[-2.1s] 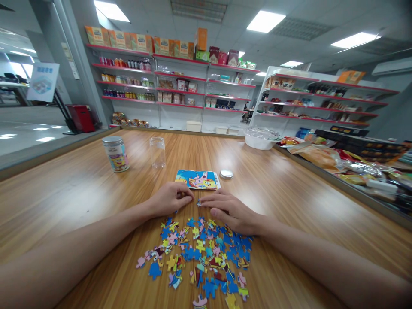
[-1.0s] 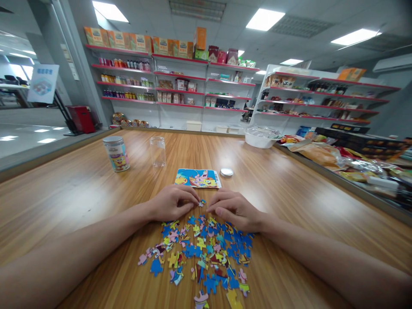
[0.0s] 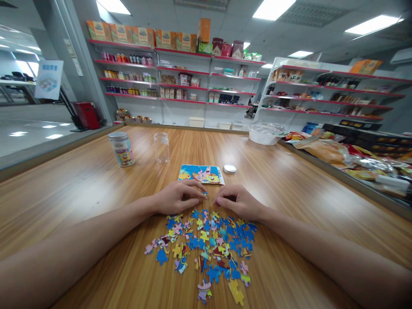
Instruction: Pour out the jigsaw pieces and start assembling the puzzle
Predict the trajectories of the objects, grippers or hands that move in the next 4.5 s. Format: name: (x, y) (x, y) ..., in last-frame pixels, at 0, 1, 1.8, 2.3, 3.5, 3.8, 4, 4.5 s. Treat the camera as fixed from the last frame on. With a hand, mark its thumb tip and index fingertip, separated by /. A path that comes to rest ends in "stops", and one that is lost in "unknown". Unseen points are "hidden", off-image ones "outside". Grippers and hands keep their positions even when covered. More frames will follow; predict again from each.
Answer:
left hand: (199, 201)/(208, 201) (198, 218)/(201, 210) (186, 212)/(184, 209) (191, 215)/(197, 209) stops
right hand: (216, 200)/(216, 207) (211, 221)/(206, 211) (212, 215)/(209, 213) (213, 216)/(209, 212) (214, 225)/(210, 217) (217, 239)/(205, 229) (215, 247)/(199, 232) (209, 253)/(196, 239)

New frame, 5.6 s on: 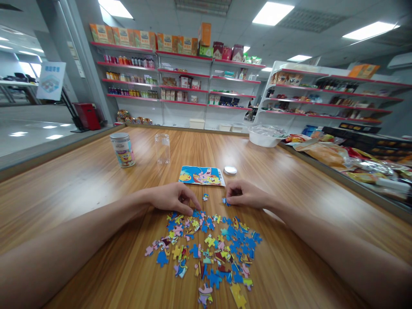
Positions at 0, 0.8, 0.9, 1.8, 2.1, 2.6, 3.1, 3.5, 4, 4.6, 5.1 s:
blue jigsaw piece: (210, 219) (210, 219) (210, 219) (219, 207) (217, 210) hidden hidden hidden hidden hidden hidden
left hand: (194, 217)/(201, 212) (194, 217)/(201, 212) (194, 217)/(201, 212) (193, 218)/(200, 213) (193, 218)/(200, 213) (193, 217)/(200, 213) (193, 215)/(195, 212) (177, 245)/(181, 227) (182, 240)/(182, 228) (182, 236)/(179, 224) (181, 232)/(177, 223)
right hand: (226, 203)/(230, 202) (218, 215)/(215, 213) (217, 216)/(212, 212) (218, 201)/(219, 202) (217, 207)/(216, 208) (215, 226)/(209, 225) (217, 223)/(213, 224) stops

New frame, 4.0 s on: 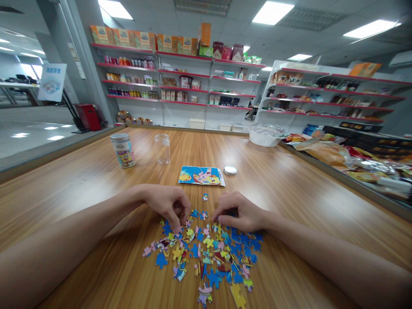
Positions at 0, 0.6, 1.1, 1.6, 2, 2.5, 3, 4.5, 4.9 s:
pink jigsaw piece with dark red marking: hidden hidden hidden hidden hidden (161, 246) (167, 241) (206, 203) (207, 203)
pink jigsaw piece: (178, 231) (176, 228) (176, 225) (186, 206) (186, 204) (186, 204) (186, 204) hidden hidden
left hand: (182, 240)/(182, 228) (181, 236)/(179, 224) (181, 232)/(177, 223) (192, 208)/(186, 205) (182, 225)/(179, 215) (158, 249)/(164, 238) (162, 246)/(165, 228) (196, 197)/(208, 200) (198, 203)/(211, 203)
right hand: (218, 221)/(213, 223) (218, 221)/(214, 223) (219, 221)/(213, 222) (218, 221)/(214, 223) (219, 221)/(213, 223) (218, 221)/(213, 223) (219, 222)/(213, 223) (217, 205)/(209, 204) (217, 206)/(209, 207)

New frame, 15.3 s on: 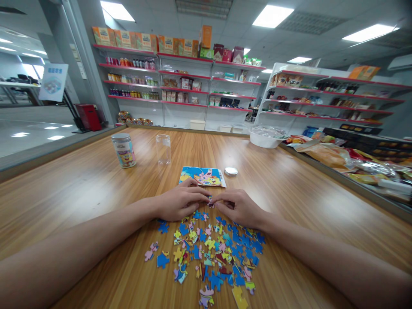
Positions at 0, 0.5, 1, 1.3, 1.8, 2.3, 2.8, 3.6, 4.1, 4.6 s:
left hand: (199, 206)/(213, 205) (199, 205)/(214, 205) (200, 203)/(210, 203) (199, 198)/(205, 204) (199, 202)/(207, 205) (197, 201)/(199, 205) (199, 207)/(209, 205) (198, 204)/(208, 204) (199, 200)/(202, 201) (194, 215)/(198, 215)
right hand: (218, 204)/(211, 204) (218, 203)/(211, 204) (219, 203)/(209, 200) (219, 203)/(212, 205) (219, 203)/(211, 204) (221, 202)/(216, 206) (219, 203)/(210, 205) (218, 203)/(209, 203) (222, 199)/(215, 200) (226, 216)/(221, 223)

